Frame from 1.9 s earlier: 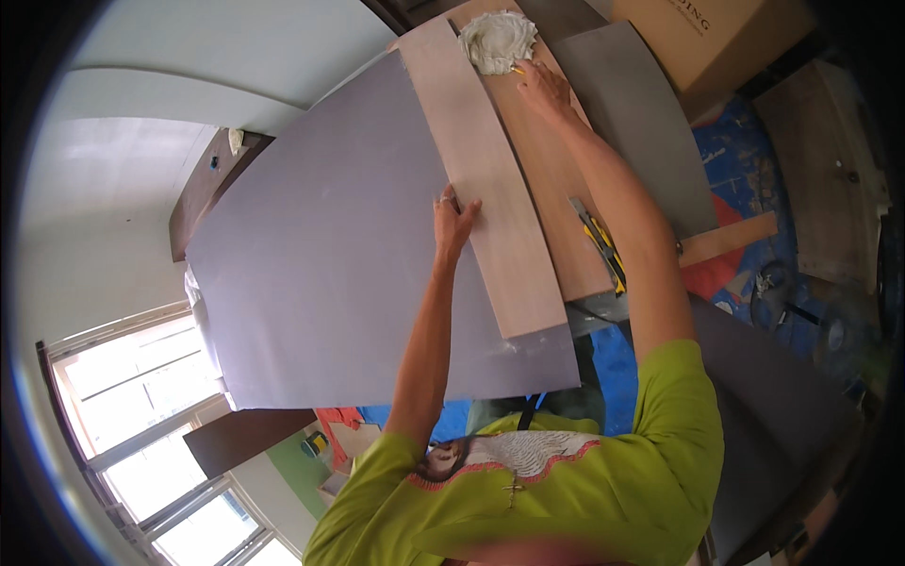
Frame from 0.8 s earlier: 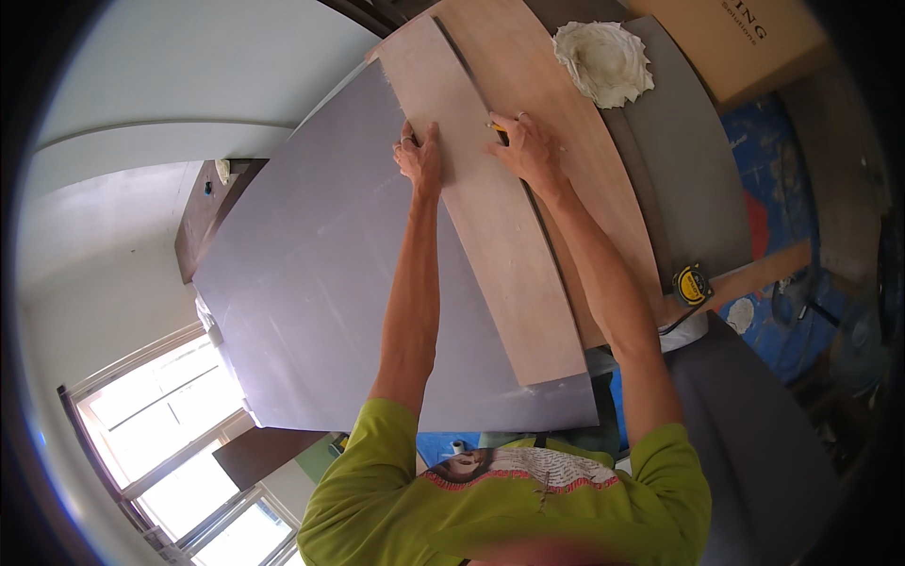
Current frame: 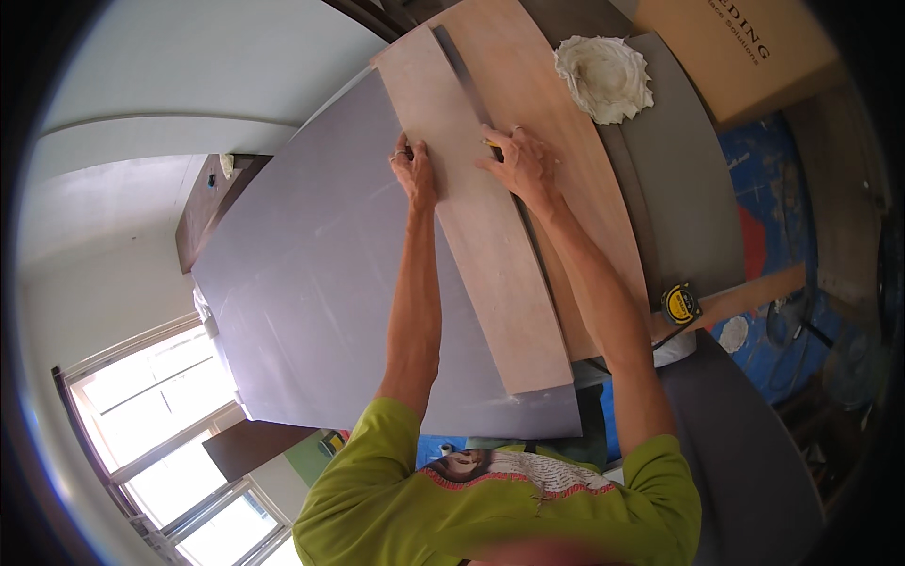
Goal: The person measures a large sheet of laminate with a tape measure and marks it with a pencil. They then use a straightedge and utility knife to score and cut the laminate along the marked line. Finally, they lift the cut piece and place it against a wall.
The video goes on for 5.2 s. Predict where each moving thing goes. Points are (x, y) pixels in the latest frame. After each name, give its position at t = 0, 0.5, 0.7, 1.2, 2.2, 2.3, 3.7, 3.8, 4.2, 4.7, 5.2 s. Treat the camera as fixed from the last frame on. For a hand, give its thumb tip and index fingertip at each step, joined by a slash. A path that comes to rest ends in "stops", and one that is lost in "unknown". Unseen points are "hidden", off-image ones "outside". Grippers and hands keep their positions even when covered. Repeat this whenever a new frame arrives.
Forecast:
long plywood straightedge: (477, 207) (477, 205) (478, 206) (486, 211) (493, 255) (492, 255) (484, 216) (485, 217) (482, 217) (493, 244) (494, 244)
yellow pencil: (492, 143) (497, 142) (496, 142) (508, 138) (573, 376) stops
left hand: (419, 141)/(408, 134) (424, 141)/(410, 130) (424, 140)/(410, 130) (425, 134)/(413, 124) (486, 313)/(471, 293) stops
right hand: (479, 164)/(485, 128) (484, 162)/(492, 128) (483, 161)/(491, 127) (501, 153)/(509, 123) (559, 373)/(572, 355) stops

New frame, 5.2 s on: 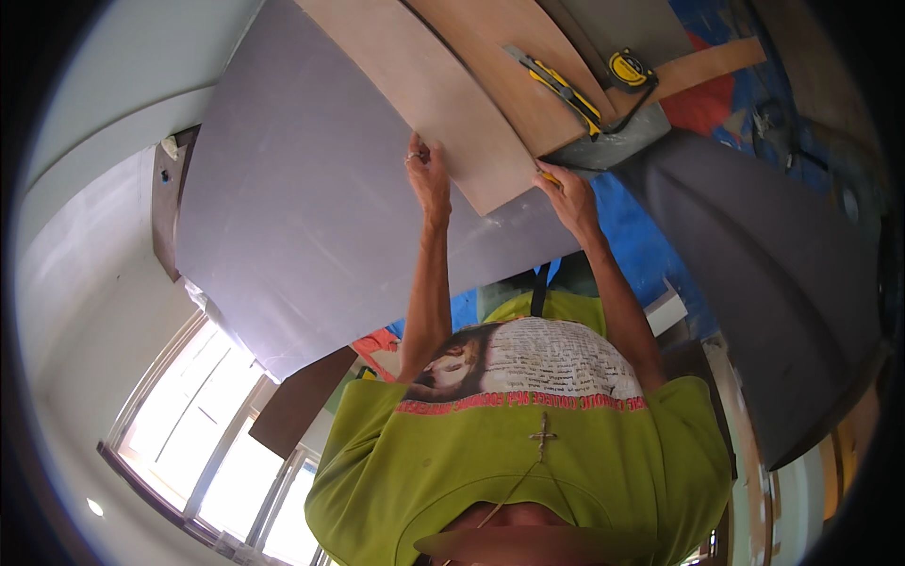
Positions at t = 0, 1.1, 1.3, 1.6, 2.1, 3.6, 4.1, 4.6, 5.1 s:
long plywood straightedge: (421, 79) (419, 57) (412, 54) (411, 57) (424, 63) (452, 90) (436, 85) (422, 57) (417, 51)
yellow pencil: (552, 180) (551, 21) (551, 21) (551, 21) (533, 18) hidden hidden hidden hidden
yellow and black utility knife: (559, 88) (559, 88) (559, 88) (559, 88) (559, 88) (559, 88) (559, 88) (550, 76) (484, 2)
left hand: (439, 146)/(423, 134) (367, 33)/(342, 39) (365, 32)/(343, 34) (368, 35)/(345, 34) (363, 30)/(341, 34) (464, 151)/(441, 136) (462, 157)/(443, 137) (416, 45)/(381, 28) (382, 7)/outside
right hand: (536, 178)/(540, 165) (468, 17)/outside (410, 25)/outside (409, 29)/(413, 4) (531, 19)/outside (832, 282)/(825, 221) (537, 176)/(541, 159) (557, 95)/(571, 72) (485, 22)/outside

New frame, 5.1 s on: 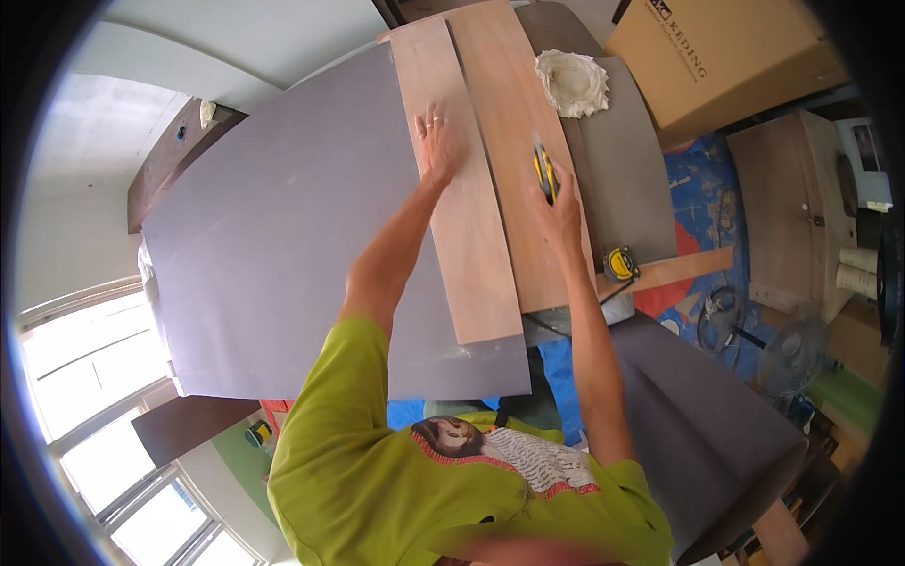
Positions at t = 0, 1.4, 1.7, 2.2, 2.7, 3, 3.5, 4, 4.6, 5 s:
yellow and black utility knife: (544, 171) (454, 33) (452, 29) (453, 33) (461, 52) (465, 69) (475, 106) (489, 149) (502, 200) (509, 236)
left hand: (459, 123)/(453, 105) (464, 132)/(456, 107) (470, 168)/(458, 116) (469, 169)/(460, 108) (468, 167)/(459, 109) (468, 167)/(459, 108) (468, 162)/(458, 105) stops
right hand: (536, 188)/(553, 165) (453, 43)/(461, 34) (447, 41)/(455, 37) (449, 45)/(459, 38) (457, 62)/(466, 54) (462, 80)/(471, 69) (472, 121)/(483, 100) (485, 168)/(497, 142) (499, 219)/(510, 190) (507, 256)/(521, 223)

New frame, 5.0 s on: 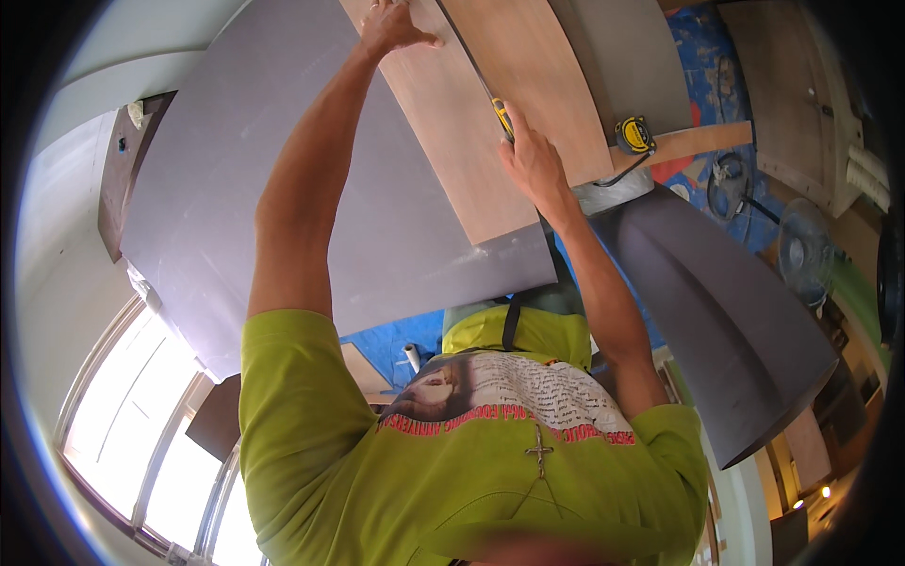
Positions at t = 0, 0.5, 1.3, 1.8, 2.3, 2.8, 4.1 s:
long plywood straightedge: (430, 81) (432, 84) (427, 89) (425, 91) (425, 90) (424, 91) (424, 60)
yellow and black utility knife: (503, 119) (520, 160) (537, 207) (542, 225) (545, 235) (563, 258) outside
right hand: (505, 141)/(514, 102) (522, 185)/(531, 145) (538, 237)/(549, 197) (541, 252)/(552, 213) (546, 265)/(555, 228) (562, 281)/(571, 244) outside

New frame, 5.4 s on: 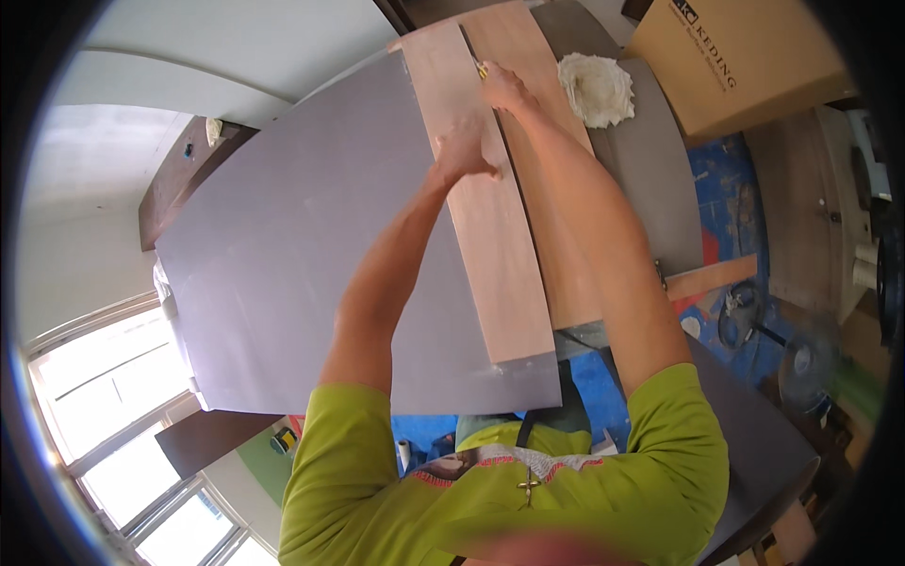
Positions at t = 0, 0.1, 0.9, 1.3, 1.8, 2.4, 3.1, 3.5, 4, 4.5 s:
long plywood straightedge: (479, 184) (480, 184) (481, 194) (484, 196) (483, 199) (478, 206) (478, 210) (475, 208) (478, 214) (481, 190)
yellow and black utility knife: (482, 71) (483, 74) (506, 135) (522, 181) (540, 248) (552, 305) (558, 350) (559, 360) (587, 376) (531, 110)
left hand: (495, 184)/(481, 118) (495, 183)/(481, 116) (492, 173)/(477, 111) (493, 174)/(477, 111) (488, 169)/(470, 106) (483, 169)/(468, 103) (479, 165)/(466, 102) (478, 164)/(465, 101) (483, 166)/(470, 101) (494, 174)/(478, 114)
right hand: (481, 78)/(485, 60) (482, 83)/(486, 65) (504, 155)/(512, 125) (524, 201)/(529, 170) (540, 266)/(547, 231) (550, 325)/(559, 288) (555, 372)/(567, 337) (554, 383)/(567, 348) (581, 401)/(597, 366) (528, 120)/(533, 94)

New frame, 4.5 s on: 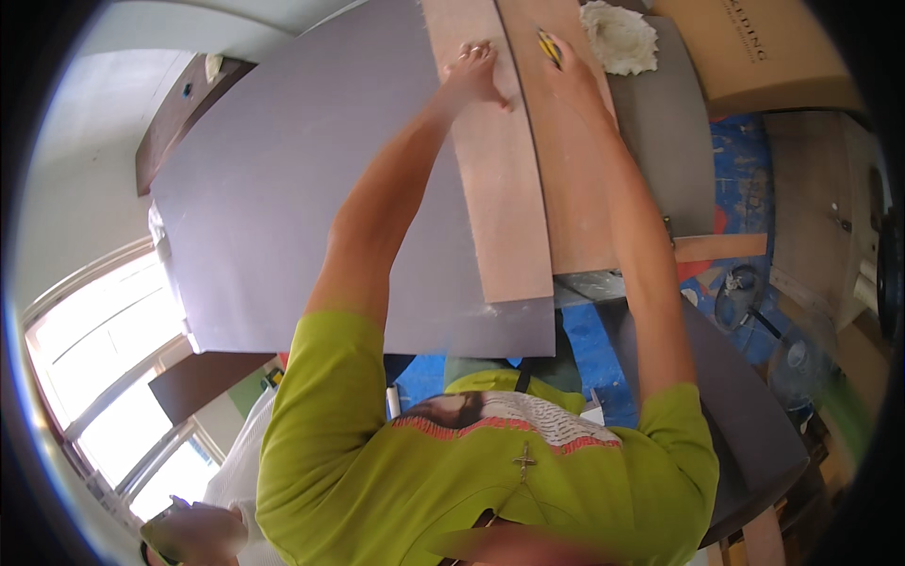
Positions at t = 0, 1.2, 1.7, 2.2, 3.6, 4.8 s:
long plywood straightedge: (489, 125) (490, 119) (487, 117) (491, 125) (496, 140) (493, 152)
yellow and black utility knife: (549, 48) outside outside (509, 35) (548, 199) (559, 305)
right hand: (545, 57)/(552, 33) outside (494, 5)/outside (502, 49)/(514, 30) (544, 219)/(557, 184) (554, 329)/(568, 293)

